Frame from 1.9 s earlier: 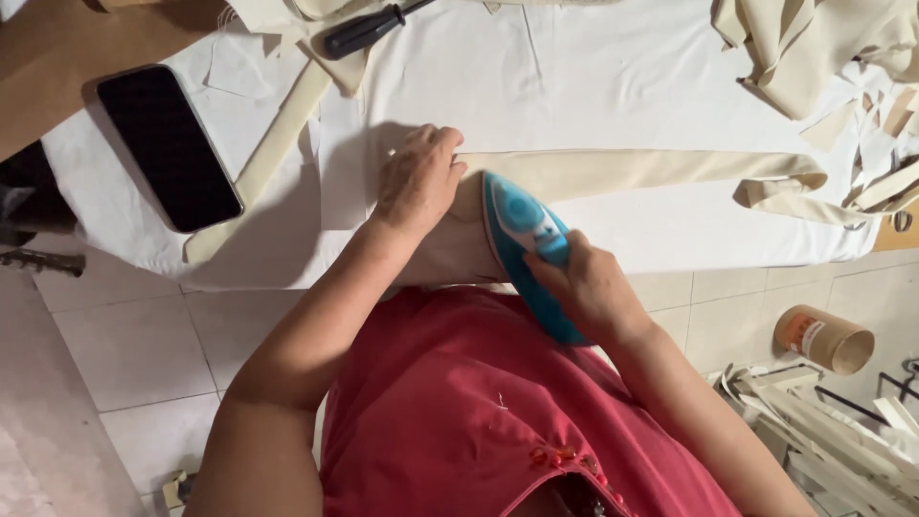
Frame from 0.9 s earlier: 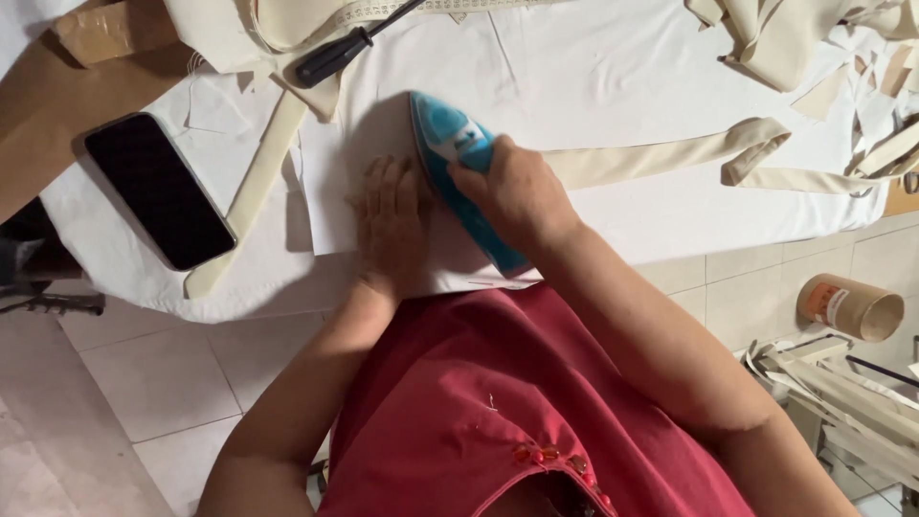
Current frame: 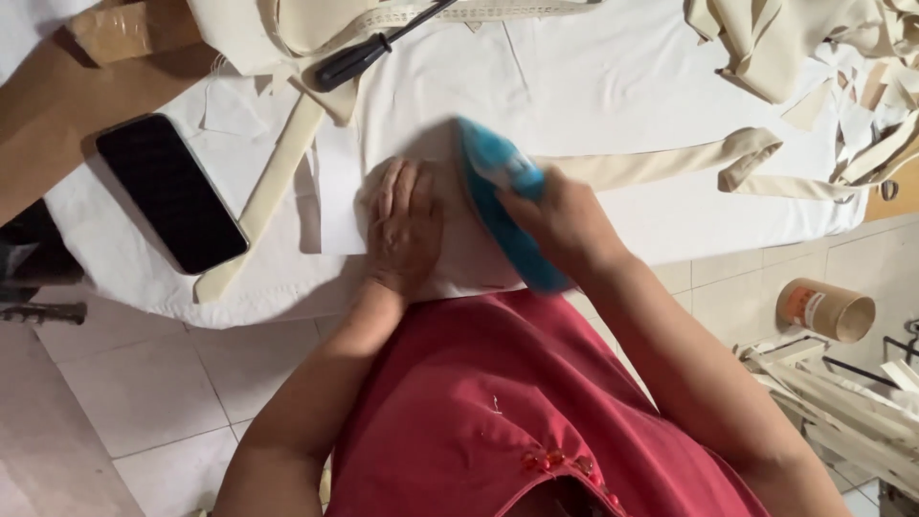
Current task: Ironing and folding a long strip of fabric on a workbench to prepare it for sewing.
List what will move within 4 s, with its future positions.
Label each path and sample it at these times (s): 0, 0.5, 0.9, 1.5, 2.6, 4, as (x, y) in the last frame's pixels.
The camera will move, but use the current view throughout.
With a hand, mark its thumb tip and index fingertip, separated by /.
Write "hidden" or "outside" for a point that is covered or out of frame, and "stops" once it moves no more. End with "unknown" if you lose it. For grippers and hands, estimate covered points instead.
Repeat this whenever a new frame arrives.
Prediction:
teal and white iron: (504, 190) (641, 278) (563, 206) (577, 158) (523, 172) (543, 200)
long tie-shaped cream fabric strip: (668, 164) (668, 164) (668, 164) (668, 164) (668, 164) (417, 215)
left hand: (435, 195)/(427, 171) (440, 205)/(426, 177) (449, 205)/(426, 175) (461, 218)/(423, 178) (438, 201)/(412, 172) (294, 215)/(284, 213)
right hand: (498, 191)/(536, 204) (635, 287)/(650, 309) (560, 203)/(574, 230) (578, 141)/(591, 172) (528, 202)/(559, 172) (553, 234)/(582, 202)

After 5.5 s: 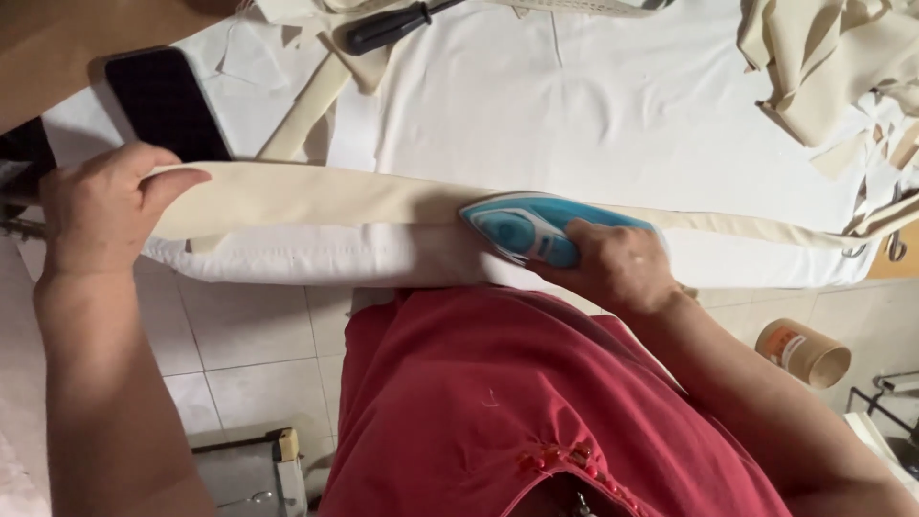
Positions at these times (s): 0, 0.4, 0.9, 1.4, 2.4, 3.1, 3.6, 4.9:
teal and white iron: (546, 233) (451, 204) (660, 231) (550, 216) (438, 195) (596, 249) (496, 218) (647, 212)
long tie-shaped cream fabric strip: (431, 203) (595, 218) (543, 210) (432, 206) (584, 221) (493, 209) (394, 199) (537, 220)
left hand: (206, 176)/(168, 165) (262, 164)/(250, 143) (425, 208)/(414, 172) (402, 199)/(383, 190) (259, 196)/(270, 195) (137, 183)/(137, 166) (360, 217)/(357, 206) (509, 223)/(518, 203)
right hand: (533, 266)/(581, 254) (417, 243)/(464, 219) (645, 264)/(678, 253) (534, 256)/(570, 236) (405, 236)/(465, 204) (573, 284)/(618, 272) (477, 262)/(518, 236) (625, 248)/(661, 243)

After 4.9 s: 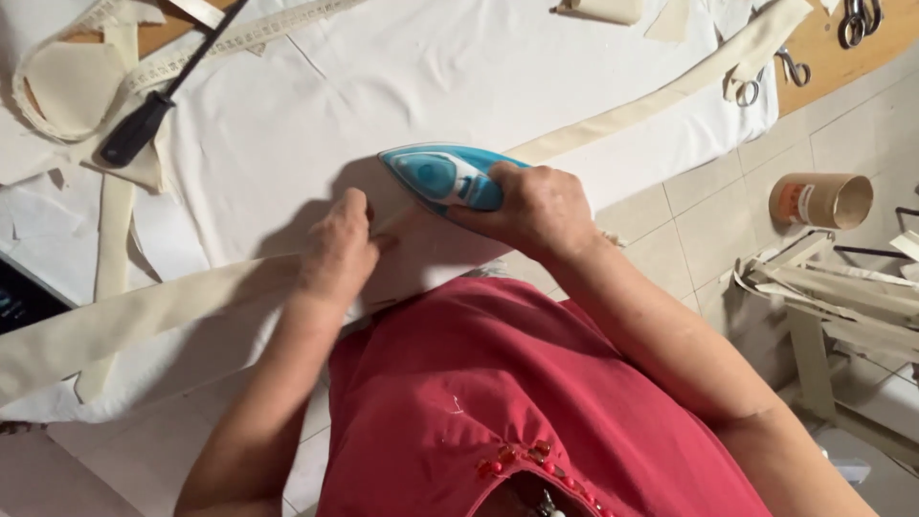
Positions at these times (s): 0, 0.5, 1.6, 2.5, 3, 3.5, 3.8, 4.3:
teal and white iron: (462, 178) (400, 240) (367, 240) (385, 238) (521, 227) (505, 199) (531, 182) (666, 153)
long tie-shaped cream fabric strip: (399, 224) (286, 273) (283, 275) (293, 266) (365, 242) (349, 243) (381, 241) (392, 242)
left hand: (368, 241)/(364, 219) (214, 323)/(184, 288) (273, 292)/(252, 269) (281, 252)/(258, 284) (175, 332)/(162, 324) (326, 273)/(318, 238) (376, 254)/(345, 232) (378, 256)/(352, 250)
right hand: (455, 222)/(497, 198) (390, 288)/(422, 250) (370, 279)/(396, 243) (386, 287)/(409, 245) (507, 266)/(545, 249) (495, 238)/(529, 207) (528, 215)/(564, 184) (659, 135)/(677, 165)

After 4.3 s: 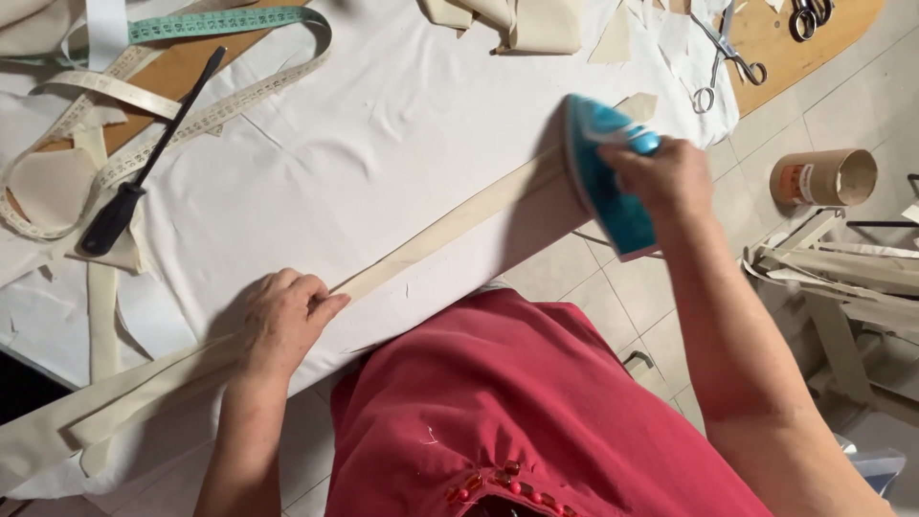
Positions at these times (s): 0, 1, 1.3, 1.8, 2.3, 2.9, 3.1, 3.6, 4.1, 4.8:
teal and white iron: (613, 169) (699, 134) (684, 161) (677, 155) (736, 218) (689, 144) (697, 138) (667, 158) (591, 170) (710, 124)
long tie-shaped cream fabric strip: (359, 286) (386, 269) (395, 265) (395, 259) (387, 266) (369, 278) (368, 276) (368, 279) (356, 280) (360, 281)
left hand: (346, 301)/(320, 298) (362, 280)/(335, 299) (371, 270)/(339, 297) (372, 270)/(340, 292) (370, 280)/(337, 290) (346, 284)/(328, 297) (349, 286)/(329, 297) (350, 292)/(331, 295) (335, 290)/(325, 304) (348, 296)/(333, 300)
right hand: (603, 152)/(626, 179) (691, 104)/(706, 141) (669, 163)/(697, 173) (658, 141)/(684, 164) (710, 200)/(733, 226) (677, 121)/(702, 148) (682, 115)/(705, 148) (658, 126)/(676, 153) (573, 172)/(606, 178) (698, 105)/(719, 134)

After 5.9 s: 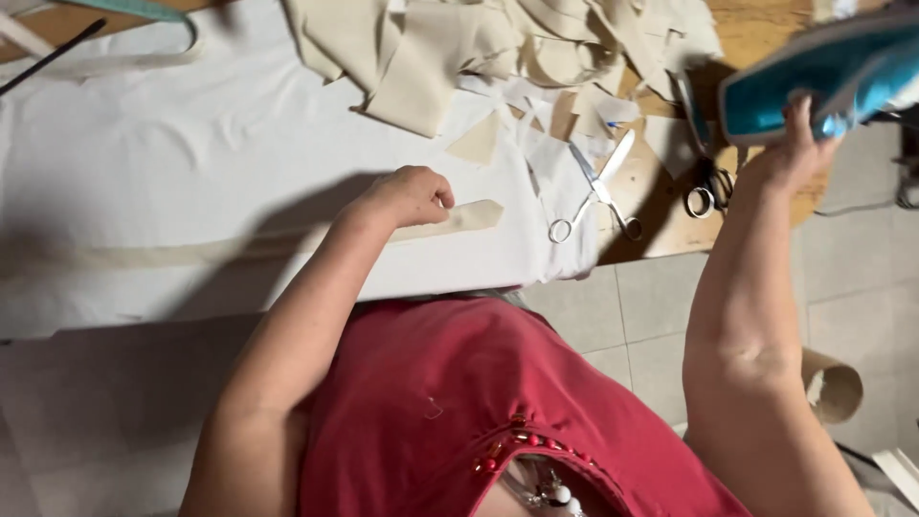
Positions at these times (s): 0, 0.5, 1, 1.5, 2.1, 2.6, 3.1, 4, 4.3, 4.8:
teal and white iron: (818, 83) (797, 87) stops
long tie-shaped cream fabric strip: (187, 254) (174, 253) (193, 256) (169, 277) (209, 282) (197, 302) (189, 306) (254, 214) (331, 204) (334, 220)
left hand: (434, 215)/(448, 209) (441, 228)/(441, 208) (465, 289)/(484, 234) (401, 219)/(445, 213) (487, 219)/(510, 199) (539, 291)/(484, 183) (532, 289)/(473, 199) (171, 192)/(174, 191) (235, 206)/(239, 198) (261, 201)/(276, 190)
right hand: (795, 99)/(817, 98) (629, 184)/(630, 182) (512, 207)/(510, 220) (513, 266)/(513, 272) (564, 257)/(541, 264) (557, 288)/(537, 260) (552, 292)/(548, 245) unknown

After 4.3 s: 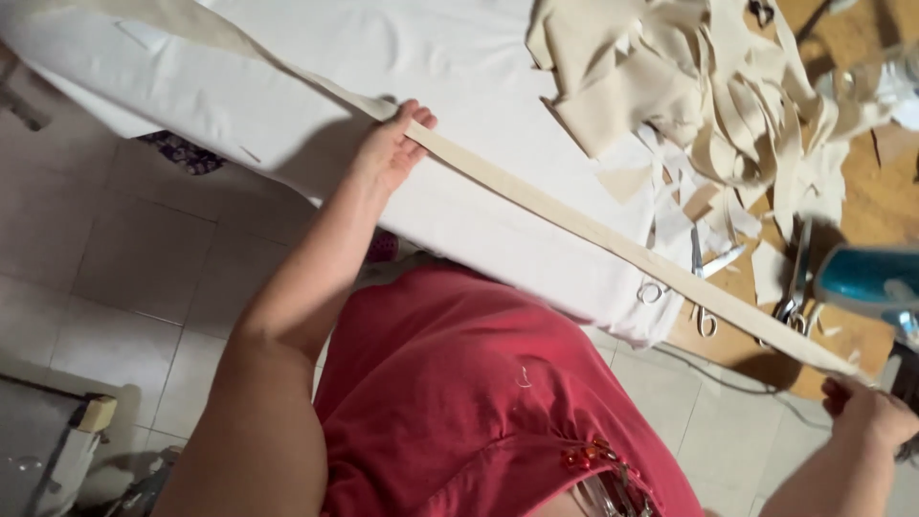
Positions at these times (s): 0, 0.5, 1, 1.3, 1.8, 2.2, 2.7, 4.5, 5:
long tie-shaped cream fabric strip: (459, 158) (471, 170) (486, 194) (510, 206) (465, 184) (402, 175) (417, 181) (430, 172) (430, 172)
left hand: (410, 105)/(413, 102) (424, 116)/(437, 116) (332, 87)/(341, 88) (264, 63)/(270, 63) (116, 18)/outside (61, 8)/(23, 3) outside unknown
right hand: (850, 375)/(849, 381) (598, 243)/(605, 216) (659, 284)/(673, 280) (703, 310)/(718, 303) (669, 268)/(676, 263) (616, 213)/(655, 203) (638, 265)/(653, 275) outside (351, 9)/(356, 12)

